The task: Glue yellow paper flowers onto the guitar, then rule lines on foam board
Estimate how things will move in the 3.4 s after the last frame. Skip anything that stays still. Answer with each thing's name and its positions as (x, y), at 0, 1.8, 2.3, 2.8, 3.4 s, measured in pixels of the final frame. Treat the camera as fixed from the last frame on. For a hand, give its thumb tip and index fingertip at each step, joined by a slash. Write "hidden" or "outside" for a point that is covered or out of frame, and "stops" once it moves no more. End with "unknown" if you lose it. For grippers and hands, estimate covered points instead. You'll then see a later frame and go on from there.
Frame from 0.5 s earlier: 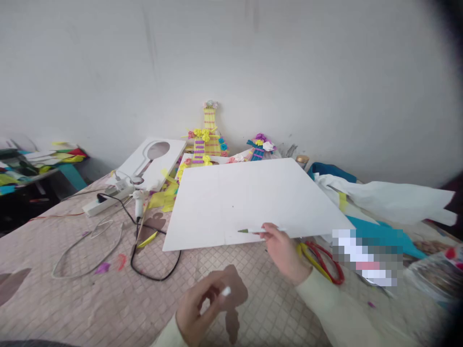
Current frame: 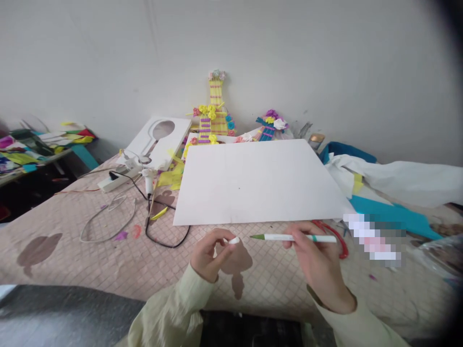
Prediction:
white marker with green bands: (293, 237) (278, 275) (169, 187) (166, 191) (168, 191)
small white marker cap: (234, 241) (239, 274) hidden hidden hidden
left hand: (233, 246)/(235, 238) (245, 277)/(248, 283) (164, 201)/(163, 207) (179, 209)/(175, 212) (264, 224)/(263, 223)
right hand: (295, 231)/(291, 235) (276, 282)/(269, 278) unknown

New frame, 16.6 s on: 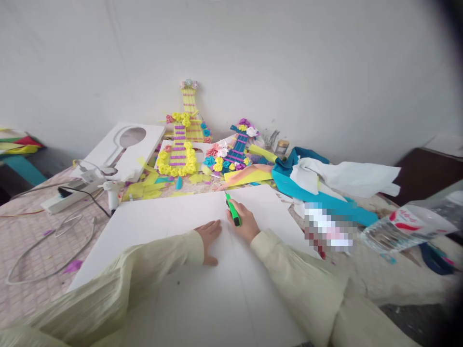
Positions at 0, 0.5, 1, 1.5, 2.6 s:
green utility knife: (233, 210) (232, 214) (235, 219) (241, 232) (260, 284)
right hand: (228, 211)/(228, 201) (229, 216)/(227, 203) (231, 220)/(230, 208) (236, 234)/(234, 219) (254, 284)/(249, 261)

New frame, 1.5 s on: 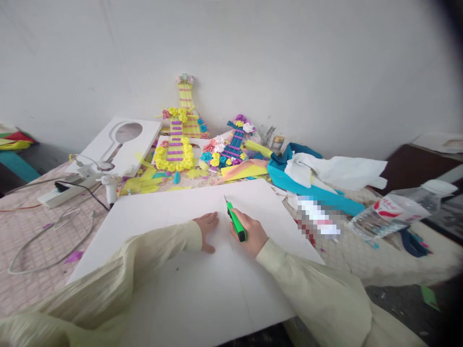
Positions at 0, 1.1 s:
green utility knife: (237, 222) (254, 266)
right hand: (232, 224)/(230, 210) (248, 266)/(243, 246)

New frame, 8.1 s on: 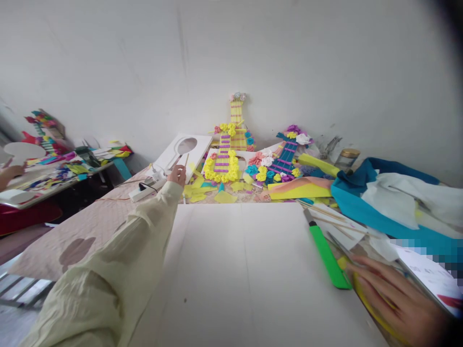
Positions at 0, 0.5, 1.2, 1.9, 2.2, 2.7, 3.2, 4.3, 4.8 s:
white marker with green bands: hidden hidden (276, 303) (348, 343) outside (358, 281) (377, 319) stops
small white marker cap: hidden hidden (264, 333) (281, 327) (303, 289) (321, 256) hidden hidden hidden
thin wooden stick: (176, 164) (202, 184) (290, 252) (298, 323) (302, 338) hidden hidden hidden hidden
left hand: (186, 173)/(186, 172) (192, 180)/(190, 178) (288, 267)/(277, 269) (286, 339)/(274, 338) (283, 338)/(270, 341) (232, 199)/(230, 199) (221, 189)/(222, 185) (200, 218)/(202, 216) (193, 181)/(192, 178)

